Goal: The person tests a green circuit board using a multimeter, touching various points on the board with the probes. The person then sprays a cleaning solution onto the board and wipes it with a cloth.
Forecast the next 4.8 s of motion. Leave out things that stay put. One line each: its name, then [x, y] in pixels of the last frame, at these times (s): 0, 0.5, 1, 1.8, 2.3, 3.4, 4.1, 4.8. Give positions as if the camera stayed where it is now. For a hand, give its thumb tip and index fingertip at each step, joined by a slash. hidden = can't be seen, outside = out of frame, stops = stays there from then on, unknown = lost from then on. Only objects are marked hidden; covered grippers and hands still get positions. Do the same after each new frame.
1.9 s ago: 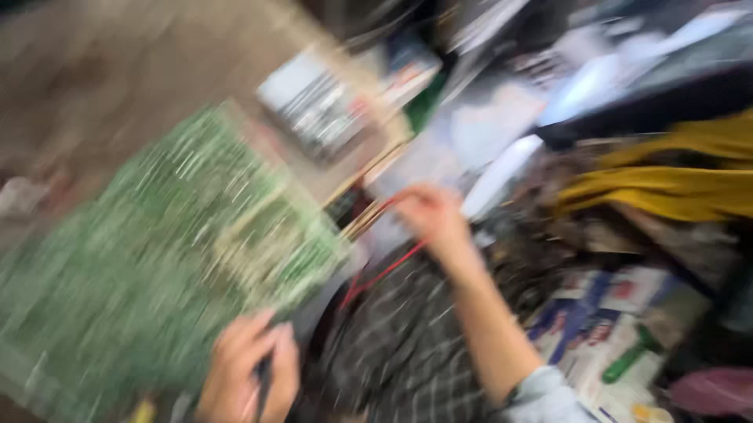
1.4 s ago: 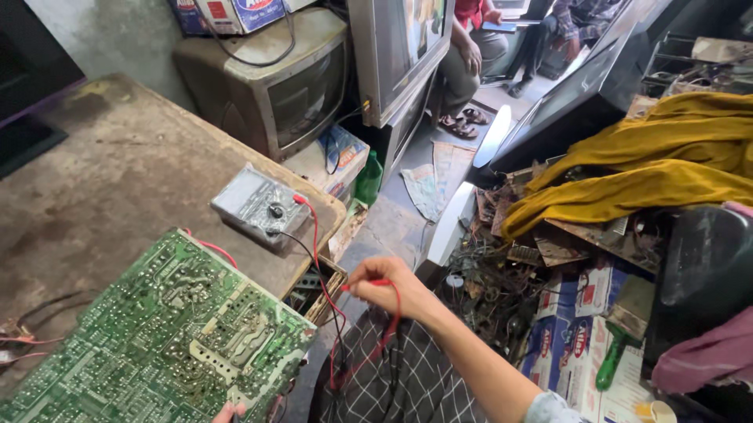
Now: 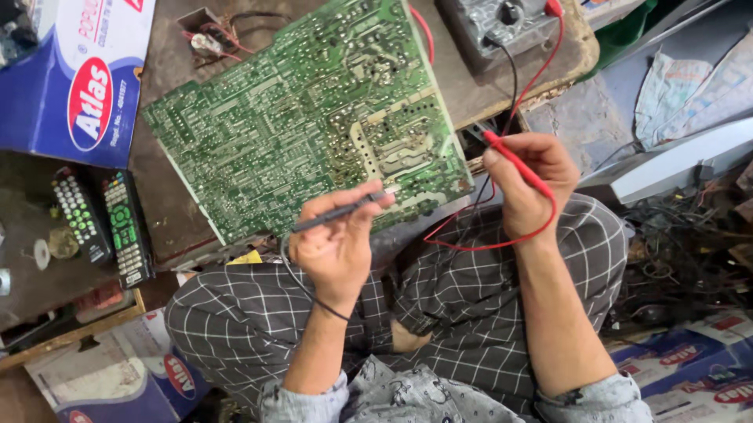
red multimeter probe: [516, 162] [742, 83] outside outside outside outside outside outside
black multimeter probe: [341, 213] [653, 37] outside outside outside outside outside outside
left hand: [364, 212]/[351, 199] [692, 17]/[674, 9] outside outside outside outside outside outside
right hand: [490, 157]/[505, 147] [727, 62]/[750, 49] outside outside outside outside outside outside

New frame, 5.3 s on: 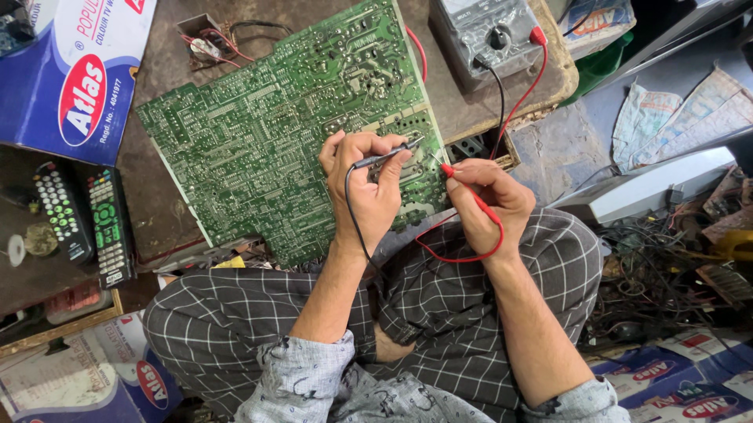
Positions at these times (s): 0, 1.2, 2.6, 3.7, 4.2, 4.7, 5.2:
red multimeter probe: [471, 193] [552, 247] [539, 277] [486, 333] [495, 338] [495, 356] [478, 362]
black multimeter probe: [380, 156] [486, 269] [487, 325] [400, 377] [403, 397] [397, 419] outside
left hand: [410, 155]/[390, 156] [501, 256]/[486, 272] [505, 311]/[493, 328] [418, 356]/[399, 372] [423, 376]/[406, 392] [416, 398]/[397, 418] [397, 402]/[378, 421]
right hand: [458, 187]/[461, 181] [535, 237]/[540, 233] [522, 269]/[531, 262] [466, 312]/[469, 314] [476, 320]/[479, 321] [472, 341]/[474, 340] [459, 344]/[460, 346]

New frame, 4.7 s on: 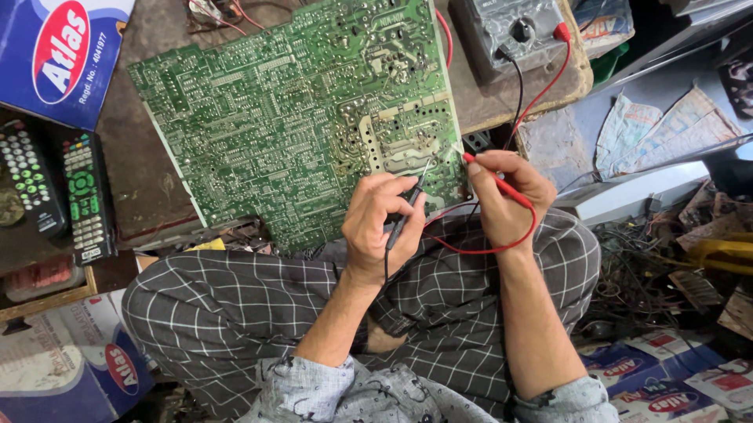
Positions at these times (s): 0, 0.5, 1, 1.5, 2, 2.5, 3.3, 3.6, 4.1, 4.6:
red multimeter probe: [497, 180] [481, 182] [465, 175] [445, 182] [424, 177] [418, 170] [394, 165] [392, 158] [349, 167] [307, 160]
black multimeter probe: [405, 213] [384, 216] [366, 212] [345, 214] [326, 209] [312, 203] [287, 186] [280, 180] [270, 173] [243, 160]
left hand: [424, 198]/[406, 205] [405, 199]/[388, 204] [385, 195]/[367, 202] [366, 196]/[349, 201] [348, 191]/[329, 198] [335, 183]/[313, 190] [307, 169]/[287, 175] [302, 164]/[279, 169] [293, 155]/[270, 160] [268, 141]/[241, 146]
right hand: [476, 167]/[479, 165] [464, 168]/[465, 166] [445, 161]/[448, 158] [424, 169]/[427, 167] [405, 166]/[407, 164] [401, 158]/[403, 155] [375, 146]/[378, 148] [372, 146]/[373, 143] [340, 151]/[344, 145] [302, 140]/[302, 143]

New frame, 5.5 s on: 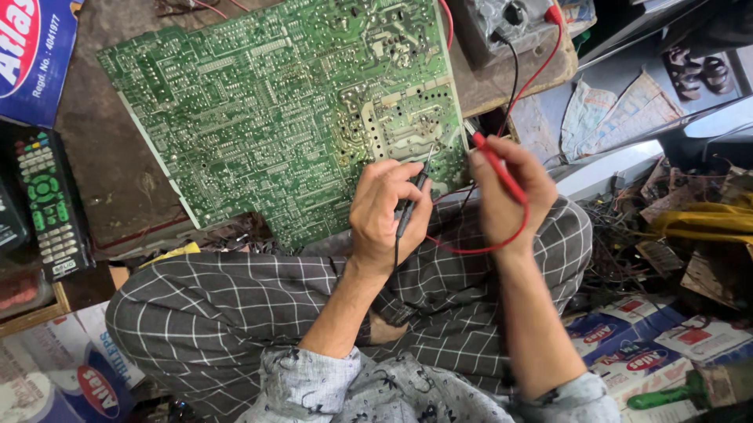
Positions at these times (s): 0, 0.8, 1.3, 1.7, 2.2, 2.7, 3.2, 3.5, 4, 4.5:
red multimeter probe: [498, 167] [505, 102] [496, 103] [485, 105] [466, 170] [473, 163] [478, 168] [485, 175] [474, 186] [468, 178]
black multimeter probe: [412, 202] [399, 200] [392, 190] [386, 184] [381, 181] [391, 181] [404, 189] [407, 192] [403, 190] [398, 184]
left hand: [429, 184]/[414, 192] [416, 182]/[400, 189] [408, 173]/[392, 180] [403, 165]/[386, 172] [399, 161]/[384, 165] [407, 160]/[393, 166] [420, 170]/[406, 175] [422, 172]/[409, 177] [418, 170]/[404, 177] [415, 163]/[401, 170]
right hand: [478, 158]/[490, 145] [470, 120]/[468, 120] [464, 113]/[461, 113] [455, 114]/[454, 113] [444, 157]/[453, 153] [447, 148]/[453, 142] [459, 155]/[464, 149] [465, 160]/[473, 158] [455, 171]/[460, 172] [450, 161]/[455, 159]

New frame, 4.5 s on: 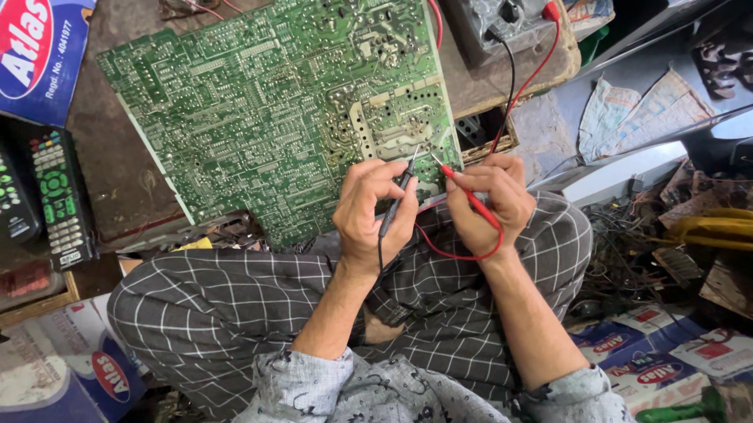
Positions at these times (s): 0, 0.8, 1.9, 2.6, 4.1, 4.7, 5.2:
red multimeter probe: [469, 196] [479, 173] [470, 178] [471, 166] [465, 168] [469, 167] [468, 177]
black multimeter probe: [395, 202] [394, 198] [391, 196] [383, 192] [376, 190] [375, 189] [366, 192]
left hand: [413, 181]/[397, 189] [412, 176]/[396, 184] [410, 176]/[393, 182] [402, 173]/[385, 181] [394, 169]/[377, 174] [392, 169]/[375, 176] [381, 169]/[368, 175]
right hand: [452, 178]/[456, 177] [462, 153]/[467, 154] [457, 157]/[463, 158] [449, 152]/[452, 150] [449, 144]/[456, 145] [448, 155]/[455, 159] [446, 159]/[450, 153]

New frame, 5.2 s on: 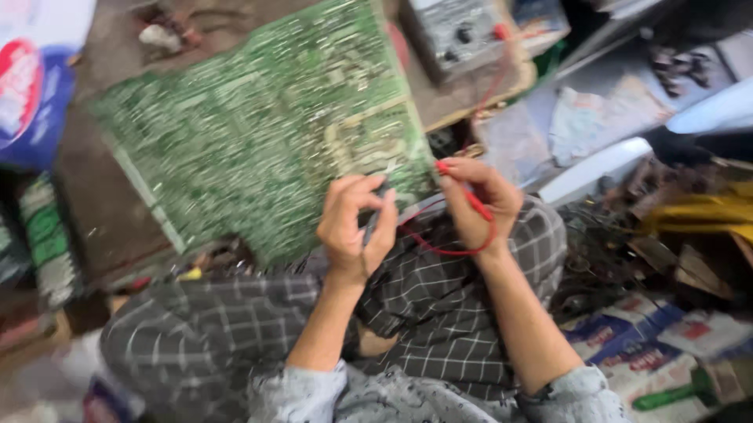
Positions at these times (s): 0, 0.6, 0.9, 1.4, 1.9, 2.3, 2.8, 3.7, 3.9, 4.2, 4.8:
red multimeter probe: [466, 194] [428, 216] [415, 218] [406, 211] [388, 222] [402, 236] [404, 256] [430, 265] [479, 207] [486, 176] [492, 165]
black multimeter probe: [375, 216] [354, 220] [347, 223] [339, 225] [333, 232] [346, 215] [351, 221] [372, 254] [375, 243] [385, 233] [410, 227]
left hand: [387, 193]/[376, 200] [370, 201]/[356, 209] [363, 202]/[348, 209] [356, 206]/[338, 211] [350, 208]/[336, 214] [363, 204]/[343, 209] [363, 209]/[349, 193] [395, 226]/[391, 215] [393, 221]/[376, 216] [402, 210]/[388, 210] [431, 206]/[422, 205]
right hand: [444, 179]/[448, 173] [413, 199]/[419, 195] [402, 198]/[408, 195] [389, 192]/[394, 189] [375, 206]/[379, 206] [385, 225]/[390, 215] [384, 248]/[389, 231] [406, 254]/[413, 235] [457, 192]/[467, 176] [470, 163]/[487, 145] [477, 156]/[489, 142]

